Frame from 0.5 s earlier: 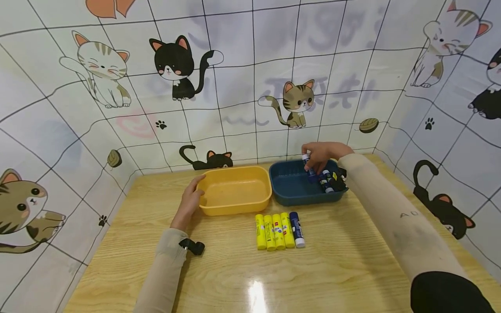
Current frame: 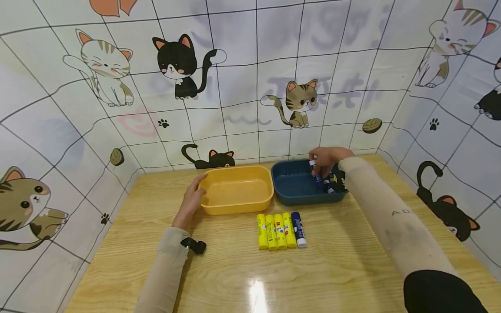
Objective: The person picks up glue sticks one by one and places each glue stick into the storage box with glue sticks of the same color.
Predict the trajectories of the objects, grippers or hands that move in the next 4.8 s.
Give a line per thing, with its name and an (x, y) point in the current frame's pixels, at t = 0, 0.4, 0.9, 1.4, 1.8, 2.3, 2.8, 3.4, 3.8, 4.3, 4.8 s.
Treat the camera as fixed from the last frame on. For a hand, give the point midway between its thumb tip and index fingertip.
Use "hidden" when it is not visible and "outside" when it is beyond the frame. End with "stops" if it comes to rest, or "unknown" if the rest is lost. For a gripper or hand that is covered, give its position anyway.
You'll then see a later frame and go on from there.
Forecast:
dark blue glue stick: (316, 171) (318, 176) (319, 179) stops
right hand: (314, 167) (316, 170) (317, 175) (317, 175) (317, 176) (317, 175) (315, 170) (308, 180) (307, 195) (298, 214) (295, 221)

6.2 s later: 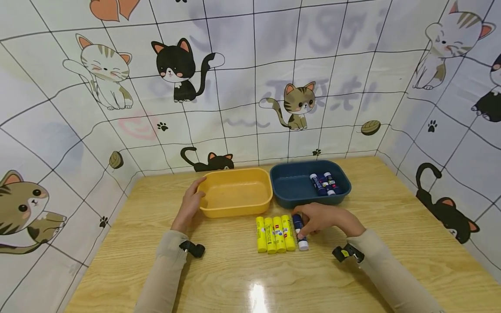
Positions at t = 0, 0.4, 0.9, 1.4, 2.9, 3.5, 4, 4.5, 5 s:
dark blue glue stick: (300, 232) (303, 232) (304, 232) (304, 232) (300, 225) (300, 221) (298, 212) (299, 202) (300, 182)
right hand: (298, 227) (301, 227) (302, 228) (302, 228) (297, 222) (297, 217) (295, 208) (297, 197) (298, 177)

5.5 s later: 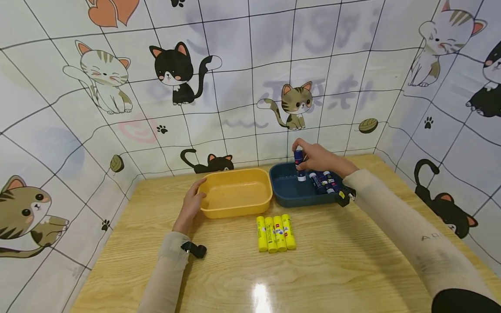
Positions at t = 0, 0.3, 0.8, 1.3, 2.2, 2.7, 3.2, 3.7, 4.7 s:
dark blue glue stick: (300, 165) (303, 169) (309, 179) (310, 182) stops
right hand: (298, 160) (301, 163) (307, 170) (308, 172) (307, 177) (310, 170) (304, 169) (301, 186) (290, 214)

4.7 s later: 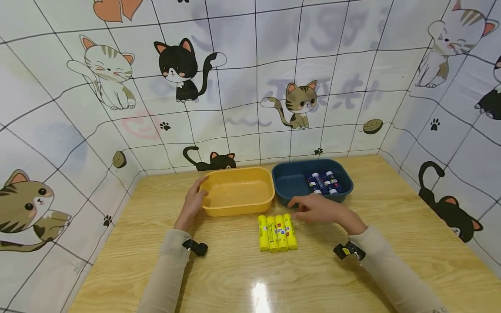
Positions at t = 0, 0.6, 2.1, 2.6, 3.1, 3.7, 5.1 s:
yellow glue stick: (290, 231) (290, 232) (299, 231) (300, 231) (300, 232) (299, 228) (300, 226)
right hand: (293, 214) (290, 221) (296, 222) (298, 227) (300, 228) (301, 228) (301, 222)

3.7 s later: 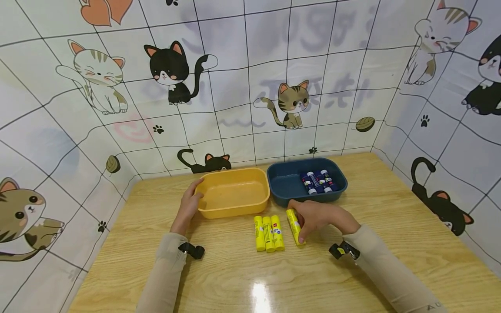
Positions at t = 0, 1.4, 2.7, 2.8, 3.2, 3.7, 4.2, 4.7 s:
yellow glue stick: (295, 227) (295, 225) (296, 192) (297, 188) (298, 176) (299, 174) (301, 180) (300, 182)
right hand: (296, 228) (296, 221) (297, 189) (297, 185) (299, 171) (300, 169) (300, 173) (299, 175)

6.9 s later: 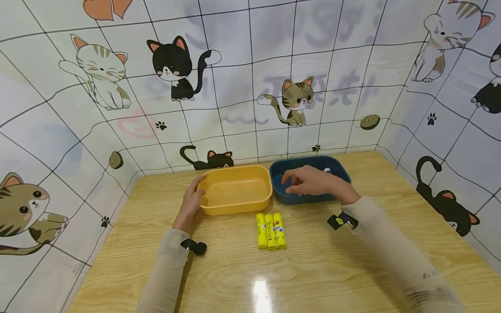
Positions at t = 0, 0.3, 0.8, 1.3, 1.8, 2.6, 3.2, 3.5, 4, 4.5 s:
yellow glue stick: (279, 230) (279, 230) (279, 230) (279, 230) (280, 231) (280, 231) (282, 231) (285, 231) (288, 230) (290, 230)
right hand: (288, 189) (286, 198) (285, 210) (284, 215) (279, 217) (278, 220) (281, 220) (284, 219) (286, 221) (288, 222)

